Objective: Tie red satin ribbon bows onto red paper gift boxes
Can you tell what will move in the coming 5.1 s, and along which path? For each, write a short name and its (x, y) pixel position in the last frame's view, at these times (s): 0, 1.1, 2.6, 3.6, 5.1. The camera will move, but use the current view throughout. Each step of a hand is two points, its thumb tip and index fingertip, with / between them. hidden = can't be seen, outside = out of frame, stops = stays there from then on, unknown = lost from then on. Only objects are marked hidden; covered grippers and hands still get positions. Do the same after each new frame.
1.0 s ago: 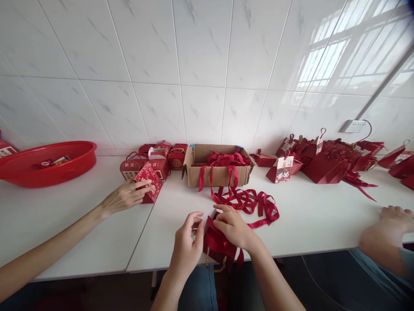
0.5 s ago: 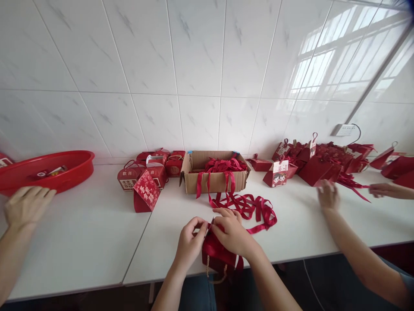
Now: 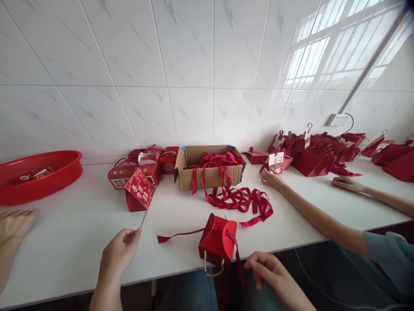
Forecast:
red satin ribbon piece: (219, 230) (219, 223) (219, 227) (220, 217) (222, 204)
left hand: (143, 229)/(139, 238) (195, 222)/(197, 224) (187, 236)/(187, 233) (205, 198)/(209, 198) (214, 186)/(215, 198)
right hand: (249, 257)/(245, 270) (254, 223)/(249, 213) (251, 231)/(258, 235) (241, 199)/(241, 201) (239, 184)/(235, 191)

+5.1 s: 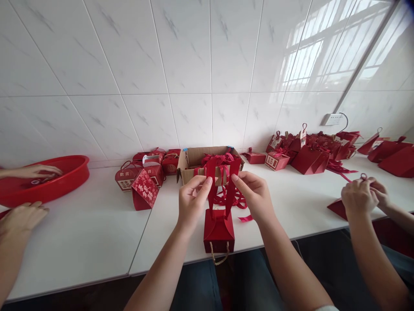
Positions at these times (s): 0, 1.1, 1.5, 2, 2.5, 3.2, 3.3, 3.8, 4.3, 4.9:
red satin ribbon piece: (220, 194) (218, 195) (221, 194) (222, 221) (224, 221) (225, 221) (225, 221) (225, 221) (224, 222) (231, 215)
left hand: (213, 179)/(214, 190) (216, 186)/(214, 196) (217, 194)/(220, 192) (160, 240)/(159, 231) (212, 219)/(209, 210) (219, 221)/(211, 217) (220, 221)/(213, 224) (220, 221)/(209, 226) (216, 221)/(208, 225) (225, 216)/(225, 208)
right hand: (234, 177)/(232, 183) (229, 193)/(218, 199) (234, 190)/(222, 189) (273, 226)/(268, 226) (236, 232)/(235, 207) (236, 222)/(237, 213) (235, 221)/(240, 222) (238, 219)/(247, 225) (241, 219)/(248, 232) (238, 214)/(232, 210)

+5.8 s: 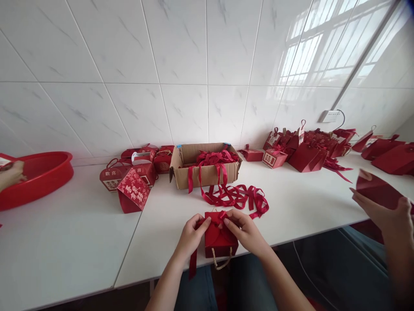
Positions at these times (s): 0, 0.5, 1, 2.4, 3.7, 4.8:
red satin ribbon piece: (219, 219) (217, 218) (217, 214) (219, 223) (222, 230) (215, 235)
left hand: (210, 217)/(206, 228) (208, 221)/(210, 223) (217, 196)/(217, 194) (209, 225)/(212, 230) (214, 225)/(218, 227) (215, 231)/(214, 230)
right hand: (224, 219)/(222, 225) (221, 218)/(221, 221) (217, 222)/(218, 235) (221, 225)/(219, 227) (238, 221)/(236, 214) (230, 231)/(214, 238)

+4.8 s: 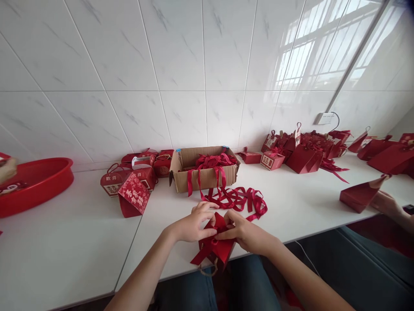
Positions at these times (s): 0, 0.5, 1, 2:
red satin ribbon piece: (215, 237) (215, 240) (217, 237) (223, 232)
left hand: (214, 232)/(214, 232) (217, 226)/(212, 227) (219, 226)/(212, 227) (225, 228)/(209, 231)
right hand: (230, 233)/(213, 239) (230, 236)/(215, 245) (230, 230)/(218, 244) (236, 220)/(240, 223)

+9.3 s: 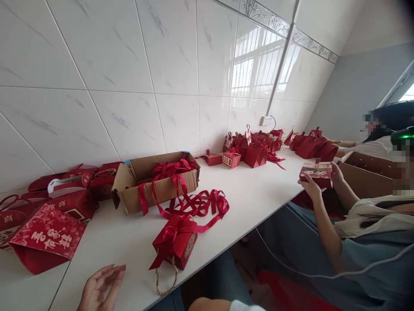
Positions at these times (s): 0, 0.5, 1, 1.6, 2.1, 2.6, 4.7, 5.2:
red gift box with rope handles: (176, 242) (176, 242) (176, 242) (176, 242) (176, 242) (195, 231) (302, 184) (302, 184)
red satin ribbon piece: (175, 230) (175, 230) (175, 230) (175, 230) (175, 230) (196, 219) (303, 177) (303, 177)

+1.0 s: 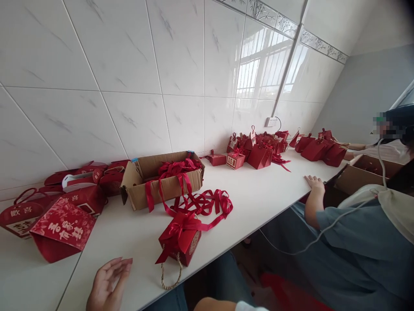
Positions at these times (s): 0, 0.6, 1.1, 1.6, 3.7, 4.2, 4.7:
red gift box with rope handles: (180, 239) (180, 239) (180, 239) (199, 228) (307, 185) stops
red satin ribbon piece: (180, 227) (180, 227) (180, 227) (201, 216) (308, 179) stops

